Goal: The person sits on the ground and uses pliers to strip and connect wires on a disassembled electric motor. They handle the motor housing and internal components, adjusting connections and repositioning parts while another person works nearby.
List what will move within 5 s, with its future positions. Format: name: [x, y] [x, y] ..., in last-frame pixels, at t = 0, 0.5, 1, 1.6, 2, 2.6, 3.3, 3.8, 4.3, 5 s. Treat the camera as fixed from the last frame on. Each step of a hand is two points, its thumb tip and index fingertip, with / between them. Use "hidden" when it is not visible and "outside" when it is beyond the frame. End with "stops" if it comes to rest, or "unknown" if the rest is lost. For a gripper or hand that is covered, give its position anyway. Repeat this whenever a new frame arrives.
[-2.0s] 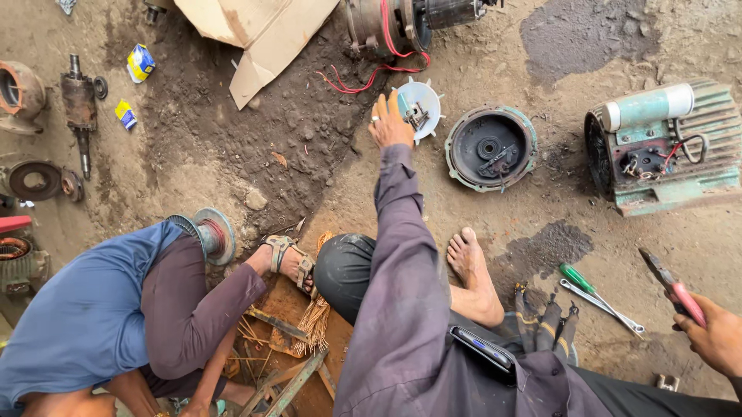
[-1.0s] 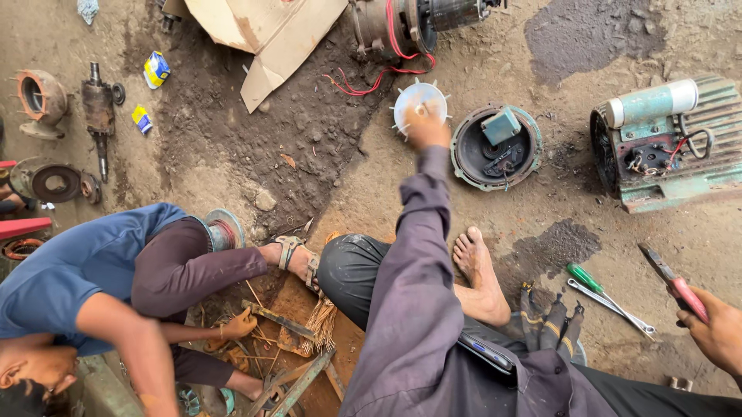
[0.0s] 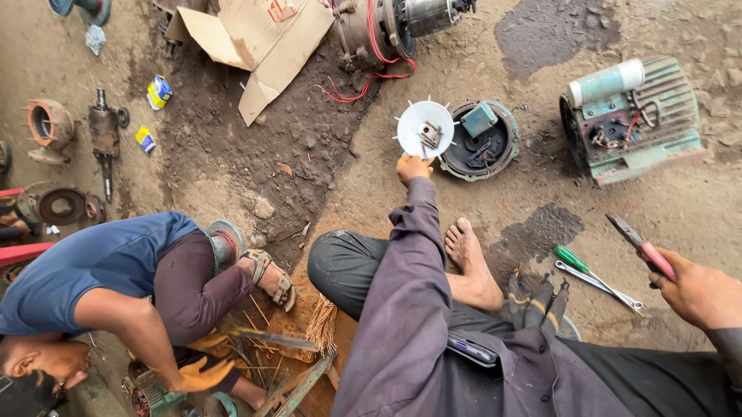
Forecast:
red and black handled pliers: [643, 248] [644, 246] [644, 246] [703, 215] [718, 219] [680, 230] [680, 227] [675, 223] [673, 223] [539, 160]
white plastic cooling fan: [425, 130] [431, 135] [434, 128] [608, 221] [622, 233] [603, 248] [604, 250] [600, 251] [600, 249] [483, 177]
small teal terminal box cover: [479, 119] [479, 119] [479, 119] [479, 119] [479, 119] [479, 119] [466, 100] [443, 106] [461, 127] [455, 115]
left hand: [414, 145]/[412, 139] [423, 152]/[418, 153] [417, 152]/[411, 153] [558, 227]/[555, 220] [476, 155]/[474, 147] [453, 155]/[459, 146] [475, 106]/[455, 92] [453, 114]/[431, 85] [438, 135]/[406, 122] [453, 117]/[439, 82]
right hand: [650, 275]/[653, 245] [650, 274]/[655, 244] [647, 271]/[651, 240] [650, 246]/[675, 229] [661, 251]/[687, 238] [639, 261]/[662, 244] [639, 262]/[661, 242] [637, 260]/[658, 236] [634, 258]/[653, 235] [506, 178]/[525, 160]

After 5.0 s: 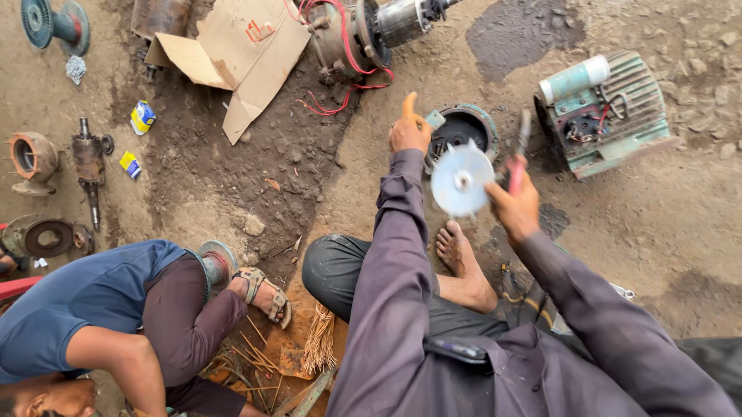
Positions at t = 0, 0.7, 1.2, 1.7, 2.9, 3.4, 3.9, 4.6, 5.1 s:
red and black handled pliers: [517, 159] [540, 192] [576, 218] [571, 217] [558, 237] [548, 234] [546, 232] [527, 226] [498, 141]
white plastic cooling fan: [463, 180] [483, 214] [513, 236] [508, 230] [496, 255] [488, 252] [486, 250] [472, 244] [452, 154]
small teal terminal box cover: [434, 120] [422, 117] [415, 122] [440, 134] [449, 162] [452, 160] [453, 160] [452, 150] [432, 124]
left hand: [432, 123]/[416, 90] [414, 110]/[398, 109] [412, 112]/[400, 106] [441, 143]/[428, 129] [415, 107]/[412, 105] [457, 151]/[460, 150] [462, 151]/[461, 146] [452, 163]/[451, 132] [436, 141]/[430, 107]
right hand: [487, 179]/[504, 160] [510, 215]/[520, 200] [543, 245]/[553, 231] [540, 240]/[551, 226] [527, 263]/[539, 245] [517, 259]/[528, 241] [515, 258]/[526, 240] [497, 248]/[509, 232] [466, 154]/[480, 151]

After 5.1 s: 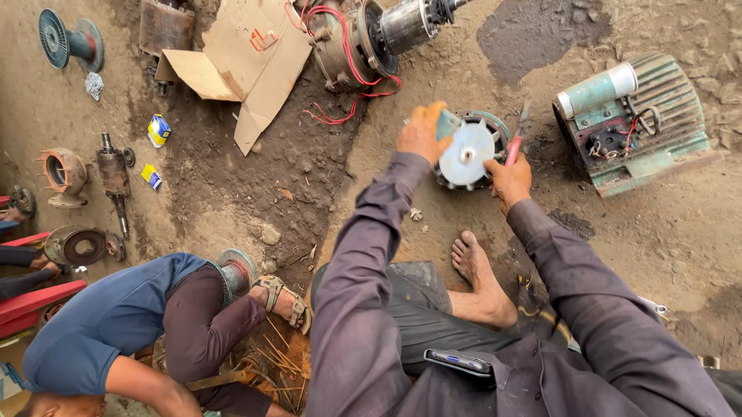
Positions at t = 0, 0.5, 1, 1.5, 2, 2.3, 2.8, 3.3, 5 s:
red and black handled pliers: [516, 140] [550, 193] [559, 194] [548, 195] [524, 200] [529, 200] [529, 199] [542, 198] [624, 246]
white plastic cooling fan: [467, 154] [476, 150] [474, 150] [476, 149] [449, 136] [472, 148] [465, 161] [445, 155] [445, 155]
small teal terminal box cover: [445, 123] [466, 145] [464, 145] [466, 141] [438, 131] [464, 141] [460, 145] [425, 86] [425, 86]
round teal motor end cover: [478, 148] [478, 148] [478, 148] [478, 148] [478, 148] [478, 148] [478, 148] [470, 149] [432, 101]
left hand: [450, 141]/[442, 105] [478, 156]/[452, 119] [473, 160]/[447, 133] [496, 164]/[444, 120] [469, 153]/[420, 109] [487, 157]/[446, 115] [474, 160]/[430, 124] [478, 164]/[478, 172] unknown
right hand: [482, 155]/[497, 150] [520, 204]/[535, 196] [531, 208]/[543, 201] [522, 209]/[531, 207] [507, 217]/[516, 217] [511, 216]/[521, 217] [512, 215]/[522, 218] [522, 212]/[529, 211] [600, 258]/[612, 252]

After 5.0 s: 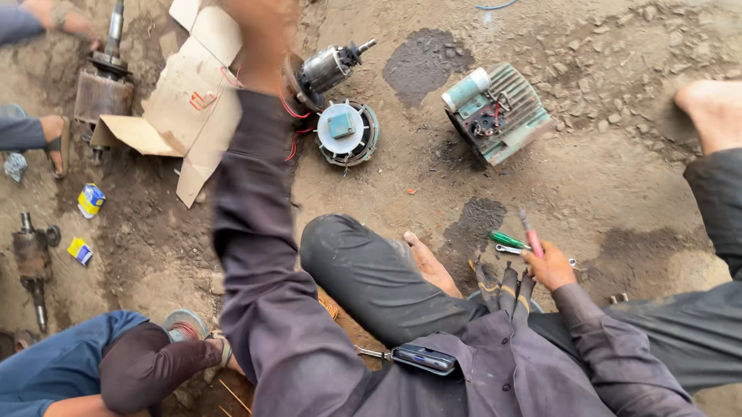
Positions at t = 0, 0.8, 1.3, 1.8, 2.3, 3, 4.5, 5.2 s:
red and black handled pliers: [531, 234] [549, 210] [548, 187] [549, 218] [545, 244] [552, 245] [564, 159] [543, 145]
teal finned motor housing with capacitor: [496, 114] [504, 118] [522, 119] [513, 119] [514, 117] [515, 123] stops
right hand: [516, 247]/[525, 242] [540, 235]/[538, 218] [547, 226]/[540, 202] [549, 260]/[542, 228] [554, 283]/[541, 255] [564, 282]/[563, 258] [565, 208]/[563, 158] [566, 188]/[553, 150]

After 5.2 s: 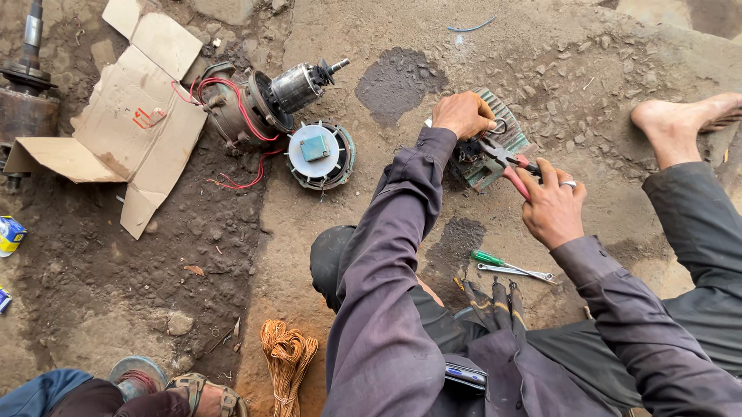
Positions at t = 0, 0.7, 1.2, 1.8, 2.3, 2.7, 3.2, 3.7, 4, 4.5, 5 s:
red and black handled pliers: [510, 164] [523, 190] [539, 225] [520, 211] [518, 217] [512, 230] stops
left hand: [494, 127]/[491, 118] [496, 130]/[493, 121] [482, 137]/[478, 130] [480, 138]/[484, 129] [482, 114]/[483, 103] [470, 178]/[443, 103] [473, 190]/[453, 117] [475, 196]/[456, 122] [473, 194]/[455, 121] [470, 191]/[451, 116] [468, 189]/[443, 115]
right hand: [531, 203]/[518, 168] [519, 222]/[513, 197] [535, 259]/[530, 234] [519, 246]/[513, 220] [517, 240]/[510, 229] [497, 163]/[497, 132] [478, 167]/[490, 166] [490, 169]/[503, 165] [500, 167]/[496, 161] [480, 155]/[484, 147] [473, 141]/[476, 149]

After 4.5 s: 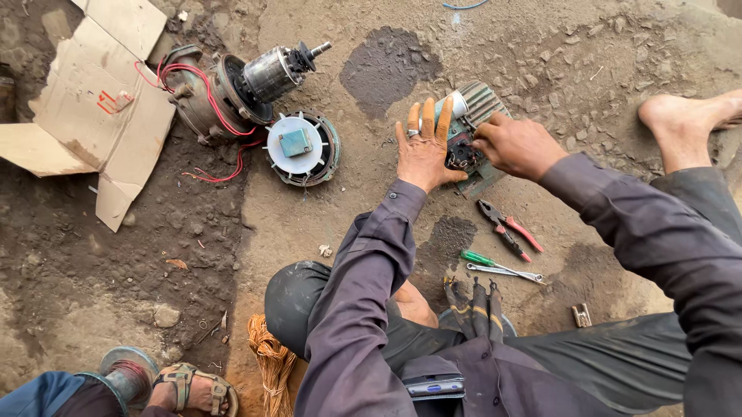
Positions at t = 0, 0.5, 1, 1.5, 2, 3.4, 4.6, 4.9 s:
red and black handled pliers: [507, 228] [507, 228] [507, 228] [507, 228] [495, 229] [501, 240] [518, 193] [519, 184]
teal finned motor housing with capacitor: [474, 137] [468, 137] [475, 144] [472, 144] [466, 145] [469, 141] [464, 142] [463, 147]
left hand: [465, 182]/[446, 101] [462, 180]/[437, 101] [450, 185]/[458, 100] [459, 160]/[462, 121] [451, 142]/[452, 143] [467, 146]/[461, 137] [461, 159]/[449, 165] [452, 166]/[449, 165]
right hand: [476, 146]/[480, 135] [469, 128]/[472, 138] [468, 151]/[475, 144] [528, 169]/[541, 162] [494, 254]/[512, 224] [515, 278]/[500, 258] [550, 224]/[522, 205] [553, 212]/[521, 190]

